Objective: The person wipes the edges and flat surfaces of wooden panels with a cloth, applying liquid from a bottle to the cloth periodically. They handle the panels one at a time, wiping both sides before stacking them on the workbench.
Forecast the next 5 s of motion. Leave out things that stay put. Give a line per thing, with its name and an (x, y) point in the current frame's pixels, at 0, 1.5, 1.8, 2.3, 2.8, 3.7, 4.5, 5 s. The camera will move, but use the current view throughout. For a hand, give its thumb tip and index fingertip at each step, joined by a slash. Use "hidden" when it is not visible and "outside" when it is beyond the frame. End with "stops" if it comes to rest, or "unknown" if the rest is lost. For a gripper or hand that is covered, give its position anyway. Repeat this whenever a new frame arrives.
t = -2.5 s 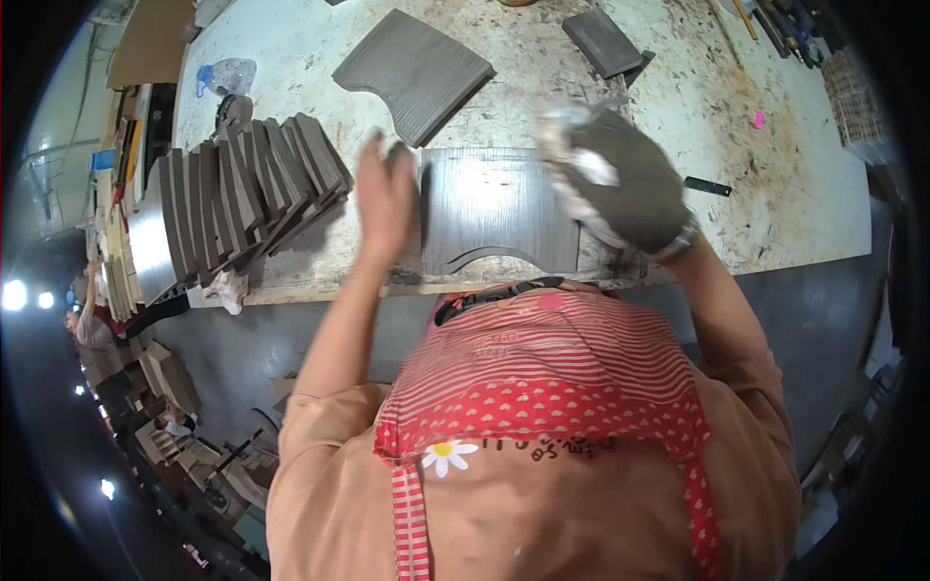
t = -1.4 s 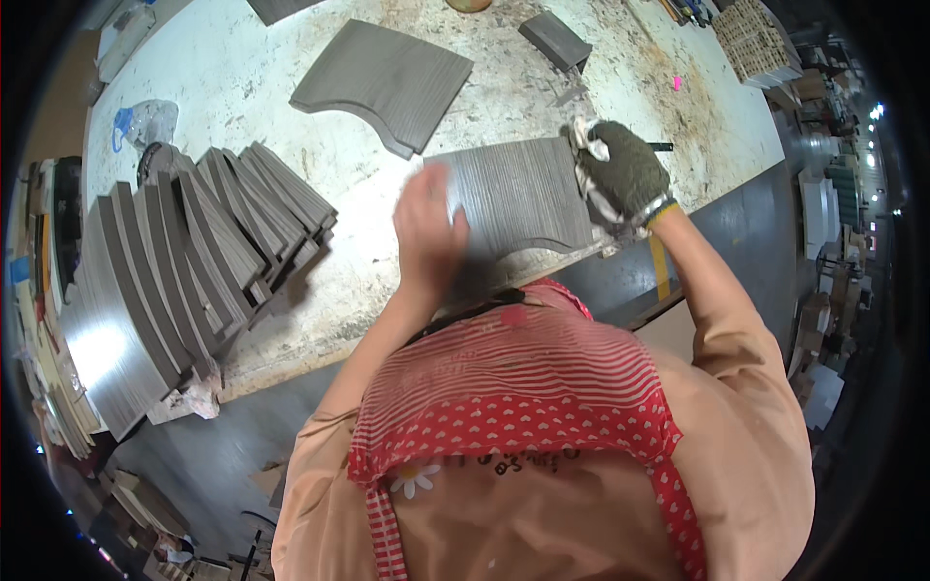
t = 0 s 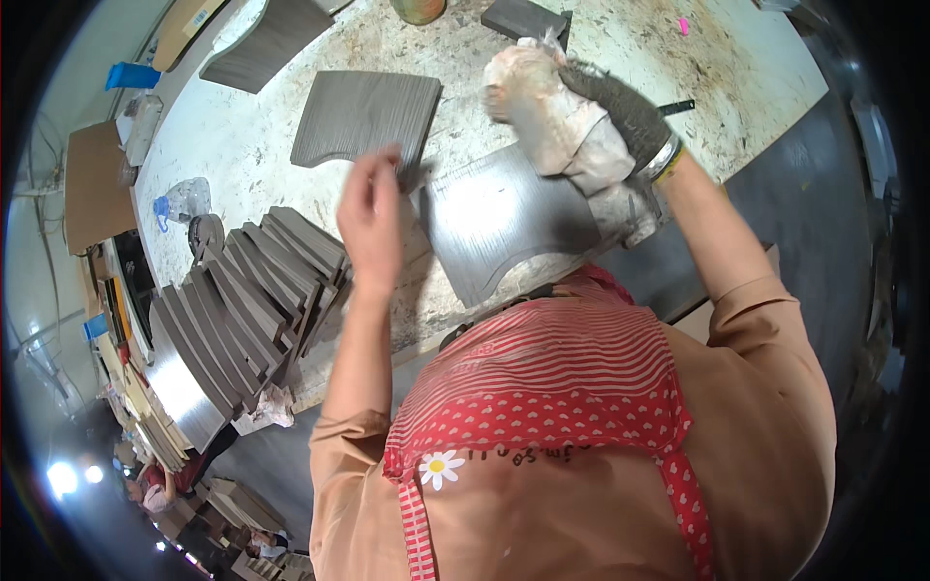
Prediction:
stained white cloth: (552, 119) (611, 143) (611, 156) (621, 155) (576, 158) (484, 145) (450, 170) (439, 162)
plastic bottle with orange cap: (418, 7) (459, 131) (452, 134) (439, 8) (445, 24) stops
grey wooden panel with curved cutout: (506, 218) (506, 218) (506, 218) (506, 218) (505, 212) (484, 231) (484, 235) (490, 227)
left hand: (387, 160)/(396, 144) (445, 150)/(481, 82) (436, 146)/(484, 84) (464, 5)/outside (444, 201)/(423, 163) (436, 214)/(418, 173) (465, 306)/(479, 289) (474, 304)/(480, 290)
right hand: (564, 73)/(537, 75) (615, 84)/(593, 95) (617, 113)/(592, 110) (661, 126)/(610, 115) (575, 165)/(558, 127) (493, 156)/(490, 139) (454, 192)/(451, 180) (449, 182)/(457, 162)

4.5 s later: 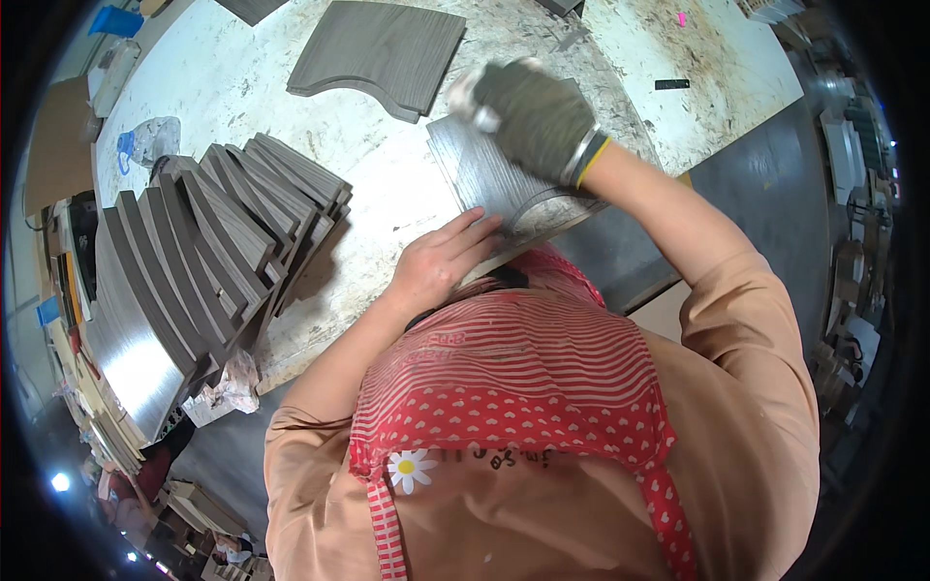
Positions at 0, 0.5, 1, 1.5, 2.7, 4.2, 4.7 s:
stained white cloth: (477, 102) (468, 91) (521, 121) (452, 228) (473, 127) (652, 65) (521, 117)
grey wooden panel with curved cutout: (501, 174) (509, 166) (508, 158) (505, 123) (518, 157) (554, 182) hidden
grey wooden panel with curved cutout: (381, 52) (381, 52) (381, 52) (381, 52) (381, 52) (490, 100) (521, 187)
left hand: (474, 252)/(491, 233) (484, 251)/(492, 235) (610, 202)/(608, 159) (611, 182)/(602, 138) (500, 194)/(432, 144) (375, 86)/(356, 103) (450, 150)/(426, 119)
right hand: (480, 123)/(474, 113) (478, 110)/(484, 95) (515, 113)/(502, 96) (466, 198)/(452, 206) (508, 137)/(489, 128) (640, 71)/(609, 37) (532, 122)/(506, 103)

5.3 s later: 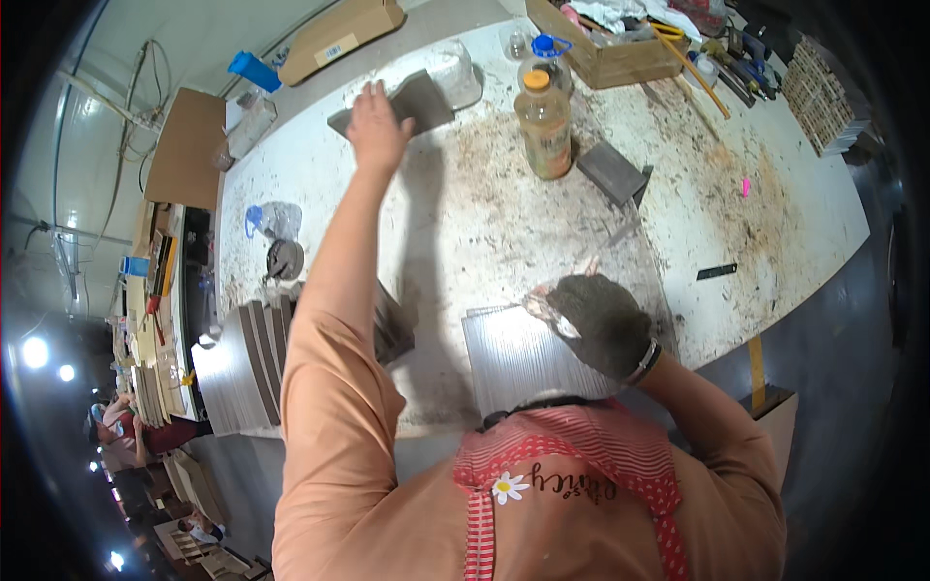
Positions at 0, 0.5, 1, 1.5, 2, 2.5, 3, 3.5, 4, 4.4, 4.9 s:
stained white cloth: (549, 308) (551, 305) (567, 316) (466, 279) (454, 288) (539, 231) (571, 240) (436, 198) (447, 164) (452, 178) (449, 182)
grey wooden panel with curved cutout: (400, 107) (429, 127) (509, 261) (533, 232) (536, 245) (486, 269) (482, 242) (487, 249) (487, 238) (475, 243) (493, 247)
left hand: (408, 117)/(377, 79) (398, 155)/(387, 145) (475, 266)/(455, 237) (478, 272)/(480, 254) (481, 271)/(485, 253) (482, 271)/(493, 247) (403, 176)/(449, 185) (411, 162)/(441, 143) (438, 152)/(467, 145) (427, 156)/(461, 150) (430, 166)/(455, 153)
right hand: (563, 315)/(550, 293) (560, 313)/(551, 285) (563, 315)/(555, 292) (465, 276)/(448, 250) (462, 287)/(446, 249) (524, 218)/(529, 204) (557, 206)/(547, 187) (412, 165)/(424, 160) (439, 156)/(438, 136) (439, 161)/(435, 140) (436, 169)/(429, 150)

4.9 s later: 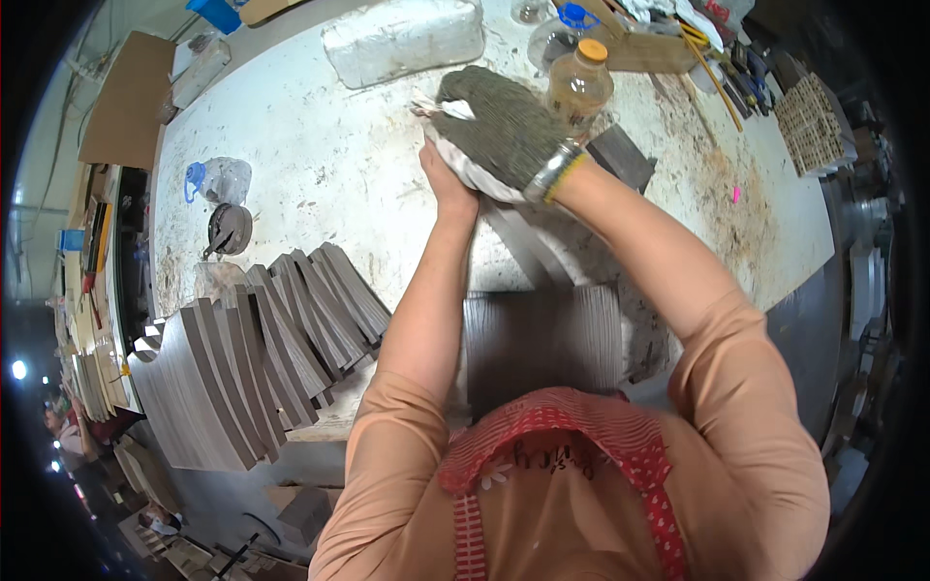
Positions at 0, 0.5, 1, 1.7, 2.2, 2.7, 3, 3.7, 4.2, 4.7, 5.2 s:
stained white cloth: (458, 151) (484, 182) (529, 249) (628, 262) (557, 246) (495, 270) (525, 231) (585, 220) (596, 219) (476, 293) (487, 258)
grey wooden panel with curved cutout: (520, 240) (522, 253) (474, 167) (540, 226) (497, 251) (605, 190) (509, 251) (542, 235) (530, 246) (611, 228) (628, 216)
left hand: (420, 128)/(451, 116) (420, 126)/(454, 121) (429, 115)/(456, 128) (488, 247)/(465, 206) (490, 263)/(492, 234) (501, 255)/(502, 237) (515, 258)/(519, 228) (512, 258)/(518, 227) (509, 266)/(511, 235) (485, 278)/(487, 261) (503, 275)/(500, 245)
right hand: (444, 132)/(435, 108) (477, 182)/(467, 158) (520, 254)/(525, 241) (610, 229)/(607, 195) (562, 228)/(561, 197) (501, 253)/(482, 216) (533, 238)/(534, 201) (602, 199)/(605, 185) (585, 225)/(594, 208) (499, 296)/(489, 259) (515, 282)/(502, 251)

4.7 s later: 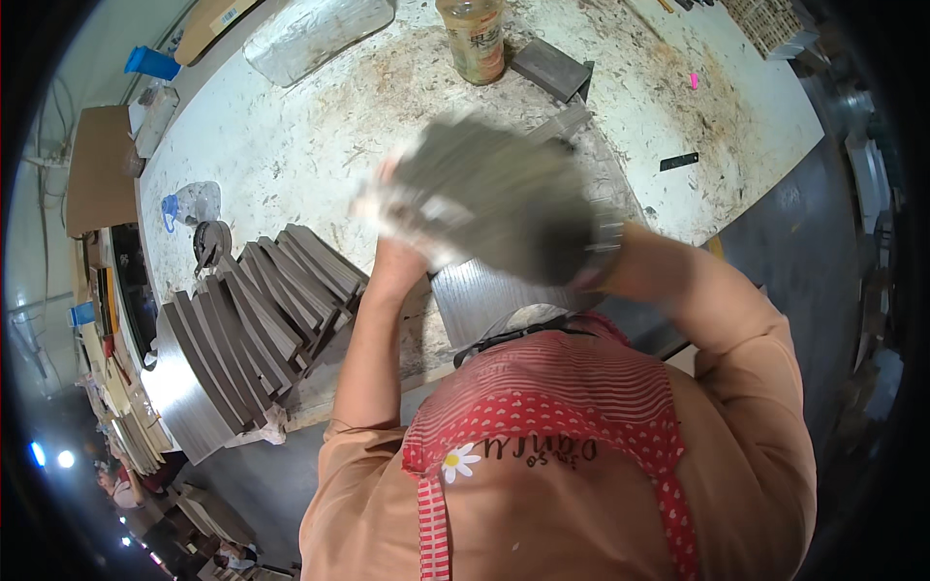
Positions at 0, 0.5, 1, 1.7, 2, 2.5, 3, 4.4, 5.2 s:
stained white cloth: (410, 215) (428, 187) (555, 134) (562, 158) (559, 154) (454, 182) (605, 156) (659, 195) (649, 228)
grey wooden panel with curved cutout: (555, 131) (566, 116) (470, 172) (486, 191) (475, 189) (438, 189) (505, 171) (406, 139) (512, 259)
left hand: (439, 210)/(438, 193) (458, 204)/(451, 177) (431, 199)/(419, 175) (431, 206)/(447, 188) (436, 216)/(444, 185) (425, 204)/(426, 189) (428, 219)/(429, 198) (326, 221)/(343, 219) (561, 315)/(553, 304)
right hand: (433, 213)/(415, 180) (459, 202)/(442, 176) (561, 129)/(559, 81) (572, 149)/(565, 104) (569, 139)/(564, 101) (462, 163)/(457, 139) (614, 139)/(605, 104) (644, 192)/(621, 142) (624, 198)/(595, 199)

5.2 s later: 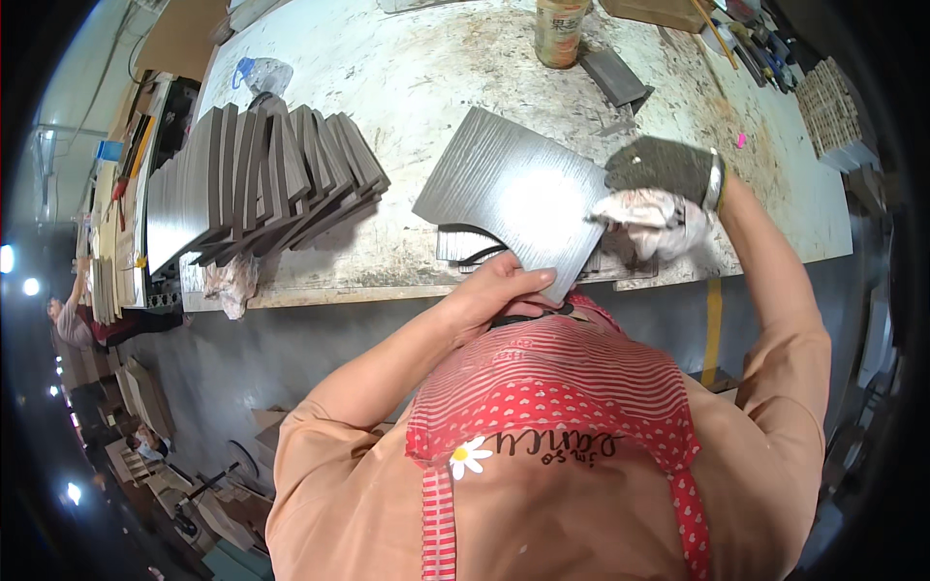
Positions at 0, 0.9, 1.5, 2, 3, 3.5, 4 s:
stained white cloth: (651, 224) (647, 263) (678, 241) (645, 110) (695, 128) (716, 53) (736, 140)
grey wooden panel with curved cutout: (516, 196) (519, 210) (552, 182) (555, 190) stops
left hand: (544, 268)/(541, 265) (466, 185)/(456, 175) (484, 151)/(464, 142) (620, 59)/(627, 65) (668, 82)/(679, 106) (692, 12)/(701, 23) (777, 93)/(764, 101)
right hand: (635, 190)/(608, 180) (615, 221)/(594, 210) (648, 199)/(636, 191) (673, 94)/(668, 58) (705, 169)/(709, 125) (860, 193)/(863, 175) (722, 156)/(731, 108)

